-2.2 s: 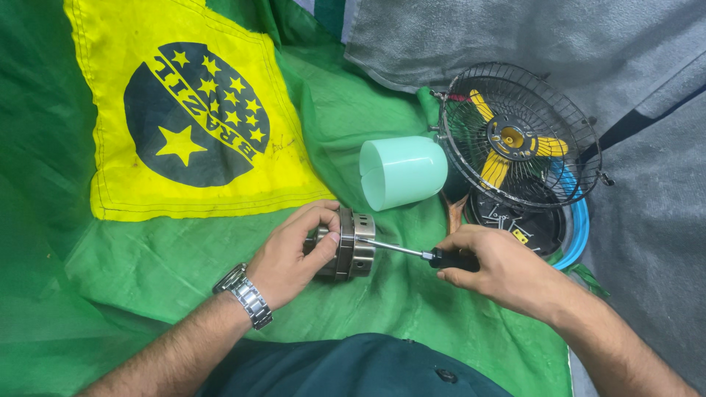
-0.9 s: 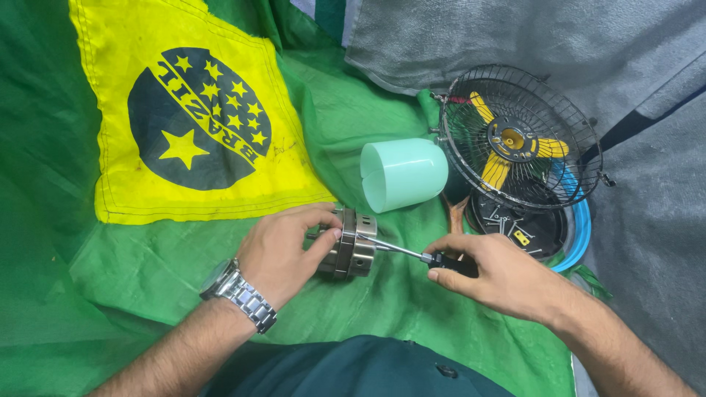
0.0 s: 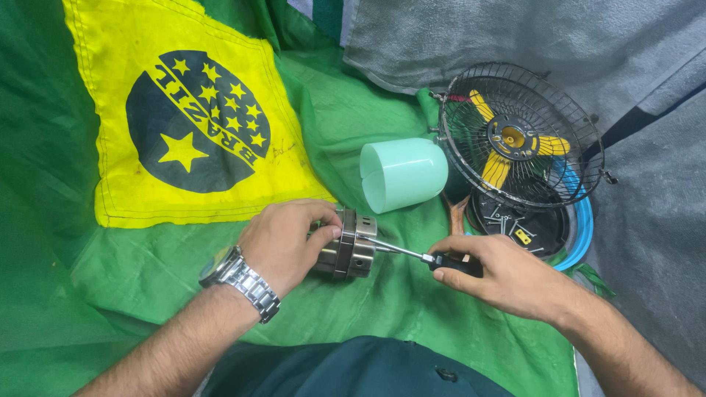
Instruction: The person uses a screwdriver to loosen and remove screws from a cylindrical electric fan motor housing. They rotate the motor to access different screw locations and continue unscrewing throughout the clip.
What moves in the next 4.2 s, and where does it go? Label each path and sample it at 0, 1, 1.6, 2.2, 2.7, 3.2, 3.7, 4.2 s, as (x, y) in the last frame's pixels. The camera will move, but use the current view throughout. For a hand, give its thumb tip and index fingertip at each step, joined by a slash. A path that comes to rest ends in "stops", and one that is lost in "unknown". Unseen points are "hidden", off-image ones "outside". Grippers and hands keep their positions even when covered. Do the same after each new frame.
right hand: (433, 276)/(429, 251) (440, 276)/(434, 248) (450, 279)/(448, 256) (446, 272)/(445, 254) (450, 271)/(451, 272) (452, 268)/(456, 275) (452, 270)/(456, 282) (453, 278)/(447, 258)

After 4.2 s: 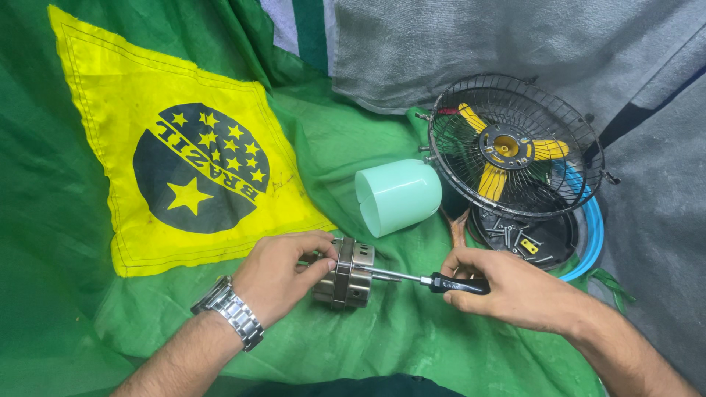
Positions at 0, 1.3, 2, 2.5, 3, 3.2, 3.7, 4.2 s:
right hand: (448, 300)/(443, 279) (441, 294)/(436, 285) (435, 298)/(432, 281) (435, 297)/(437, 281) (436, 293)/(436, 283) (436, 298)/(433, 277) (435, 293)/(437, 286) (440, 291)/(436, 282)

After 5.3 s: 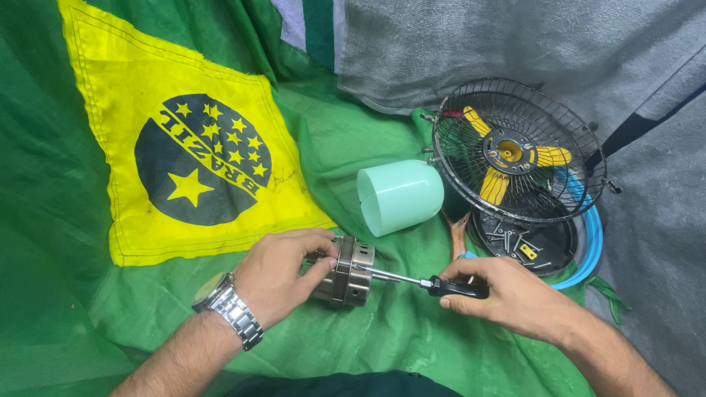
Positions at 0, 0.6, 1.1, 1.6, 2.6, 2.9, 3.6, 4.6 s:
right hand: (443, 305)/(444, 283) (442, 300)/(436, 274) (447, 300)/(436, 278) (446, 296)/(445, 291) (451, 293)/(441, 283) (450, 297)/(445, 278) (447, 295)/(443, 276) (448, 291)/(438, 275)

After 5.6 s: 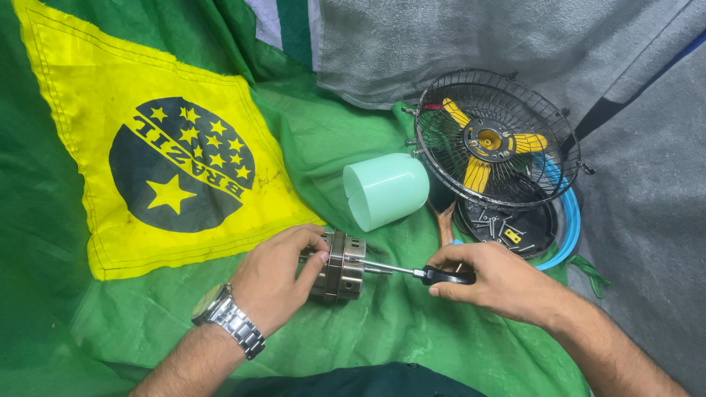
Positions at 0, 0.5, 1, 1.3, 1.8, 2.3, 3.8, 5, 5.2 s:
right hand: (431, 293)/(429, 268) (430, 288)/(422, 263) (424, 292)/(431, 279) (430, 292)/(425, 268) (423, 299)/(425, 269) (428, 293)/(420, 267) (422, 299)/(416, 264) (425, 297)/(414, 266) (422, 294)/(419, 273)

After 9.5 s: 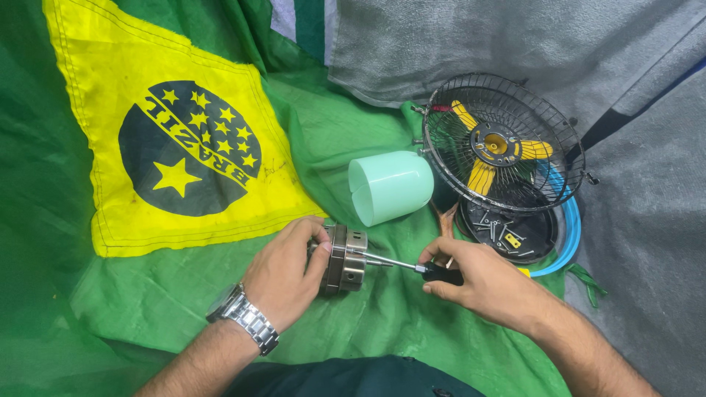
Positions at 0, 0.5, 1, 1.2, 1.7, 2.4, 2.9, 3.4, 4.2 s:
left hand: (323, 244)/(318, 238) (320, 256)/(320, 238) (318, 263)/(318, 246) (314, 257)/(315, 249) (318, 248)/(317, 239) (314, 258)/(315, 245) (316, 261)/(316, 250) (315, 256)/(315, 244) (315, 252)/(315, 243)
right hand: (421, 290)/(421, 259) (415, 290)/(413, 262) (415, 292)/(407, 266) (412, 291)/(407, 263) (413, 297)/(401, 269) stops

